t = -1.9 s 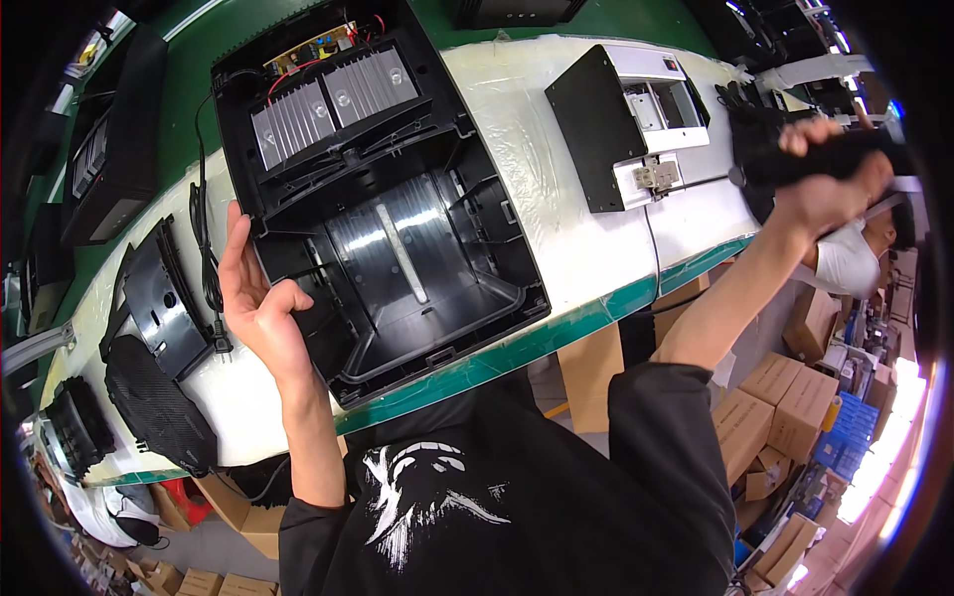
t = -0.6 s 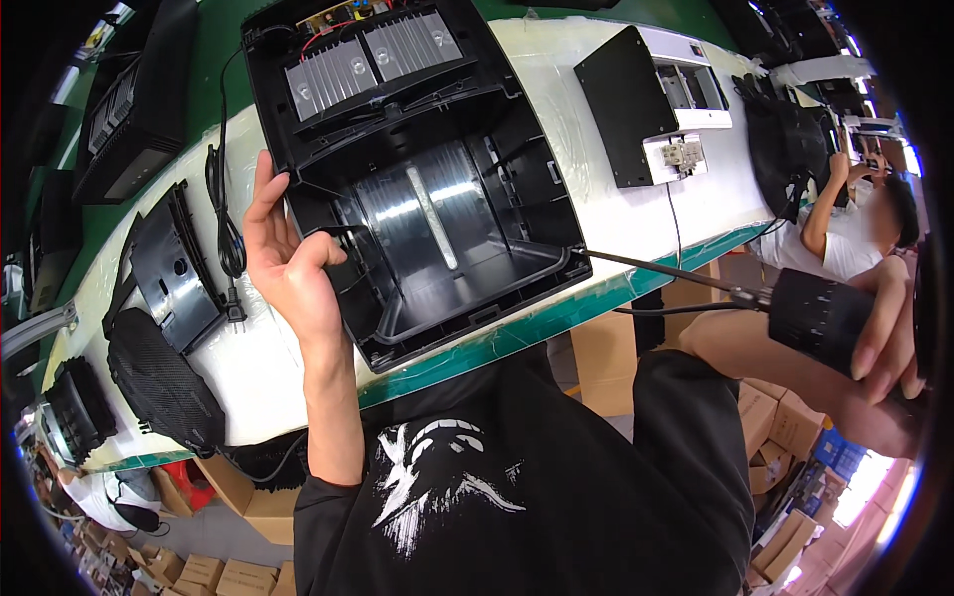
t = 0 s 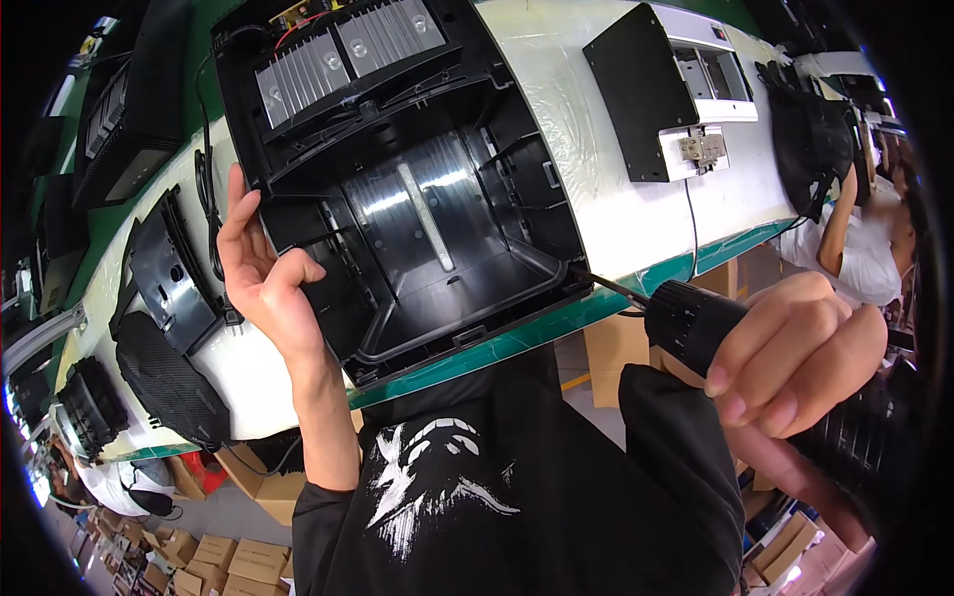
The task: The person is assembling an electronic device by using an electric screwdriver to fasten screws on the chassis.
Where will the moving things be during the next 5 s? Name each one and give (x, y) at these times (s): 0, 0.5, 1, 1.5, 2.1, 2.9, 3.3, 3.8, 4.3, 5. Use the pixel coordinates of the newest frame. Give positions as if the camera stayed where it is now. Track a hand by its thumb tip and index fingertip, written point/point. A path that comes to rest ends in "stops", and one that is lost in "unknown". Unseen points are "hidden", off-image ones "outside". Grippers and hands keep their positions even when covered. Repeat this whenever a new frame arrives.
black device chassis with heatsinks: (403, 165) (403, 165) (412, 168) (407, 160) (406, 187) (448, 152) (455, 144) (453, 143) (451, 149) (463, 151)
black electric screwdriver: (760, 365) (713, 358) (714, 363) (875, 421) (868, 263) hidden (872, 376) (539, 589) (430, 567) (367, 544)
right hand: (736, 444)/(772, 411) (766, 425)/(737, 368) (766, 556)/(886, 347) unknown

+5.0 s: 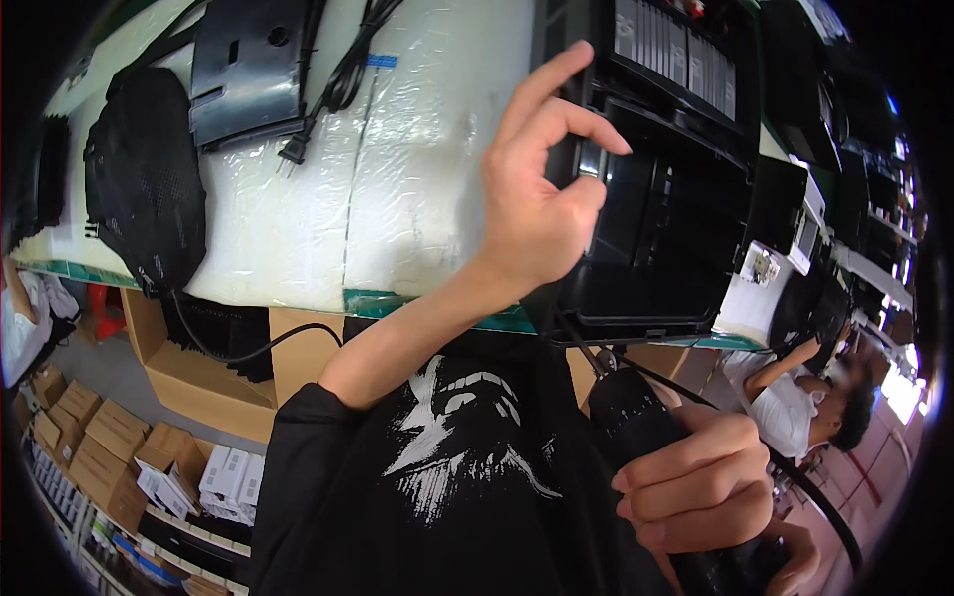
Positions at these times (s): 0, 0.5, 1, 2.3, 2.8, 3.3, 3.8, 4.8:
black device chassis with heatsinks: (648, 156) (662, 149) (657, 142) (604, 126) (732, 144) hidden hidden (813, 25)
black device chassis with heatsinks: outside outside outside outside outside outside hidden (601, 76)
black electric screwdriver: (686, 484) (660, 478) (788, 483) (755, 292) stops
bundled black power cord: (350, 67) (350, 67) (350, 67) (438, 36) hidden hidden hidden hidden
left hand: (575, 176)/(611, 149) (573, 175)/(603, 150) (585, 178)/(608, 155) (436, 61)/(444, 4) (619, 146)/(626, 133) (788, 48)/(792, 67) outside (542, 303)/(584, 295)
right hand: (657, 561)/(678, 554) (646, 533)/(636, 522) (796, 567)/(852, 511) (730, 325)/(731, 295) (848, 340)/(850, 296) unknown

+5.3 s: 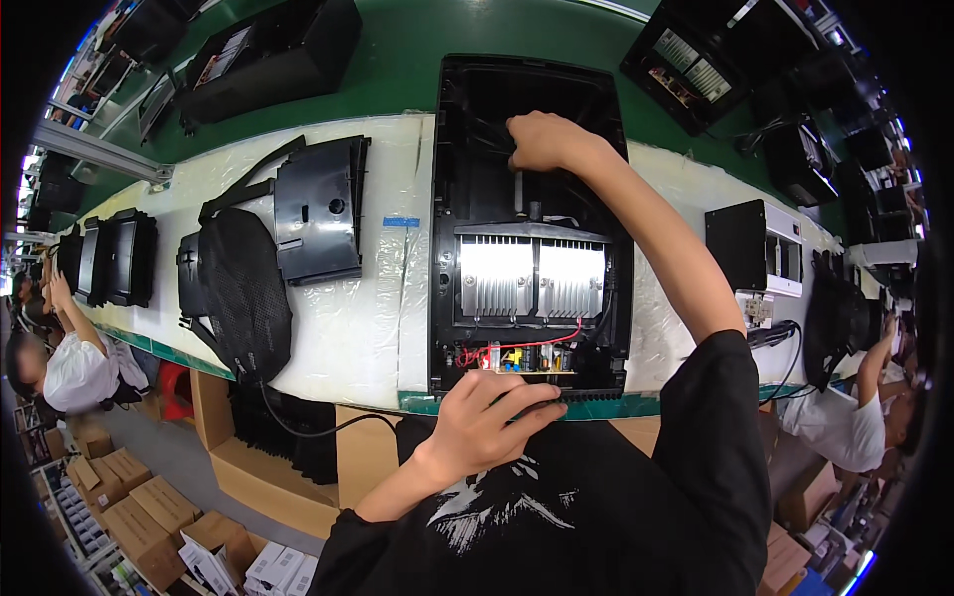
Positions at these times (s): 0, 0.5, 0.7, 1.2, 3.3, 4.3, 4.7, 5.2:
bundled black power cord: (514, 146) (523, 138) (530, 130) (818, 280) (667, 359) (664, 365) (646, 381) (634, 400)
left hand: (531, 413)/(558, 407) (530, 410)/(555, 404) (529, 410)/(557, 405) (587, 391)/(598, 350) (575, 379)/(587, 364) (581, 384)/(596, 365) (573, 381)/(582, 362) (461, 310)/(427, 244)
right hand: (527, 160)/(521, 141) (536, 150)/(535, 146) (551, 144)/(549, 133) (859, 305)/(887, 282) (634, 387)/(644, 389) (630, 386)/(646, 388) (623, 380)/(627, 356) (640, 365)/(624, 345)

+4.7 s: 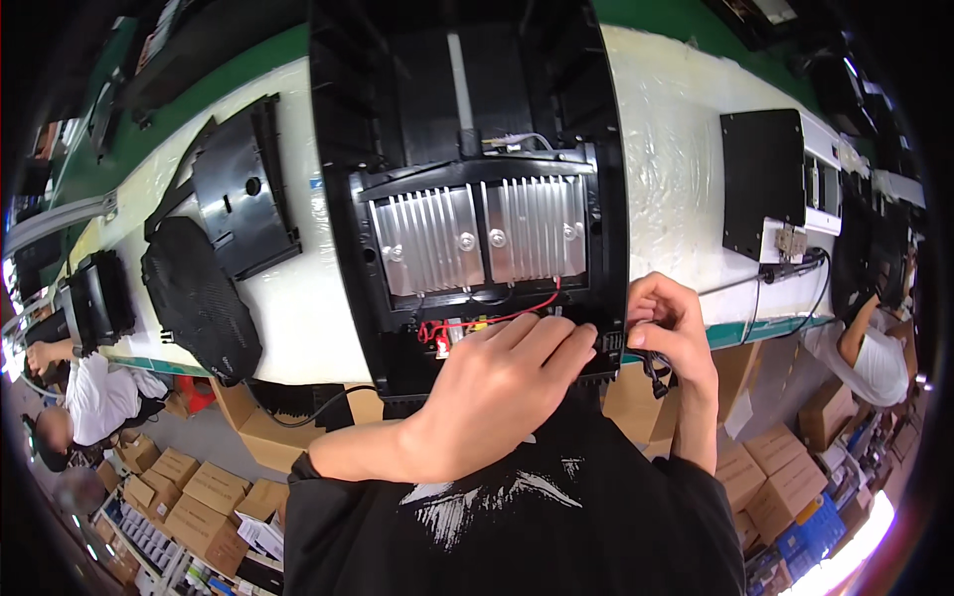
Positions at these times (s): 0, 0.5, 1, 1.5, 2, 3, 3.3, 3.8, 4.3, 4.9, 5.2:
black device chassis with heatsinks: (474, 179) (468, 184) (498, 184) (411, 280) (486, 213) (466, 206) (470, 201) (471, 199) (482, 189) (490, 174) (495, 175)
black plastic divider panel: (243, 189) (243, 189) (246, 186) (209, 166) (481, 20) (458, 104) (457, 111) (461, 146) (465, 134) (548, 113) (548, 113)
left hand: (558, 356)/(569, 333) (396, 298)/(349, 213) (282, 175)/(208, 162) (417, 366)/(128, 138) (382, 189)/(335, 130) (374, 198)/(346, 140) (375, 199)/(352, 145) (371, 200)/(333, 134) (366, 201)/(328, 135) (377, 201)/(351, 141) (367, 206)/(336, 146)
right hand: (627, 341)/(632, 309) (646, 328)/(630, 287) (652, 300)/(647, 273) (488, 408)/(511, 313) (701, 64)/(700, 18) (625, 127)/(582, 88) (624, 128)/(581, 92) (568, 140)/(546, 121) (550, 137)/(530, 114) (694, 168)/(677, 121) (830, 259)/(836, 267)

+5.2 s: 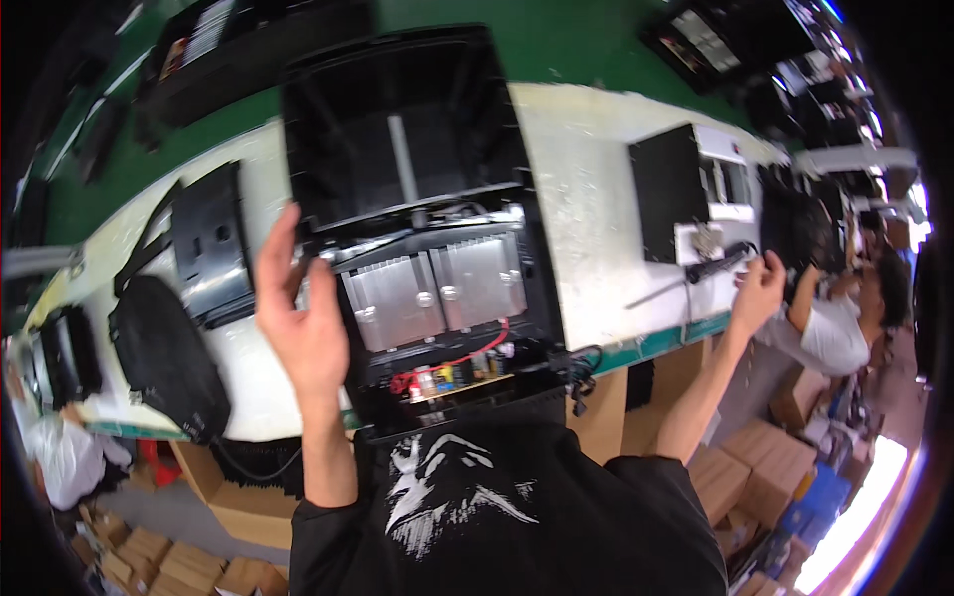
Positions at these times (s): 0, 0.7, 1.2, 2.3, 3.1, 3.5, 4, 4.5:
black device chassis with heatsinks: (420, 231) (429, 235) (459, 212) (464, 228) stops
black electric screwdriver: (718, 264) (780, 303) (835, 346) (827, 359) (763, 486) (716, 453) (692, 435) (699, 421)
left hand: (318, 264)/(292, 212) (352, 341)/(301, 261) (359, 322)/(322, 235) (379, 306)/(346, 219) (379, 308)/(344, 219) stops
right hand: (751, 253)/(760, 259) (790, 311)/(788, 293) (860, 437)/(851, 355) (914, 367)/(889, 318) (773, 585)/(814, 501) (715, 589)/(818, 441) (711, 552)/(810, 412) (708, 553)/(801, 403)

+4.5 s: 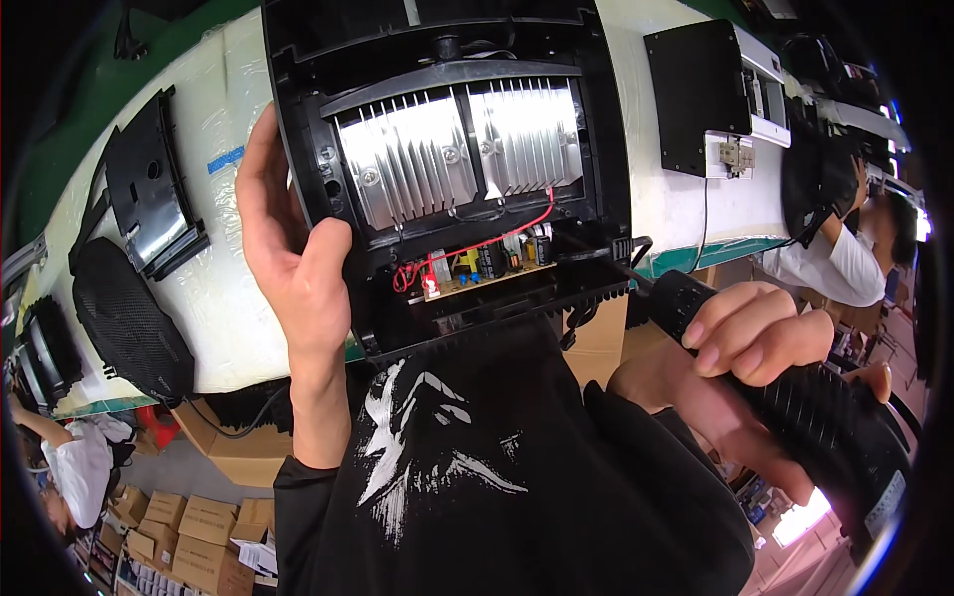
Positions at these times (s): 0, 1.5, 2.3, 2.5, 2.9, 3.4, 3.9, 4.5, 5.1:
black device chassis with heatsinks: (450, 89) (457, 84) (438, 86) (420, 87) (416, 88) (409, 95) (412, 100) (348, 109) (424, 70)
black electric screwdriver: (760, 372) (880, 166) hidden (824, 512) (580, 556) (533, 518) (499, 510) (397, 519) outside
left hand: (332, 218)/(274, 110) (334, 226)/(276, 113) (357, 199)/(303, 104) (365, 194)/(311, 101) (365, 203)/(310, 110) (364, 205)/(308, 110) (367, 204)/(313, 108) (362, 199)/(301, 124) (361, 190)/(311, 95)

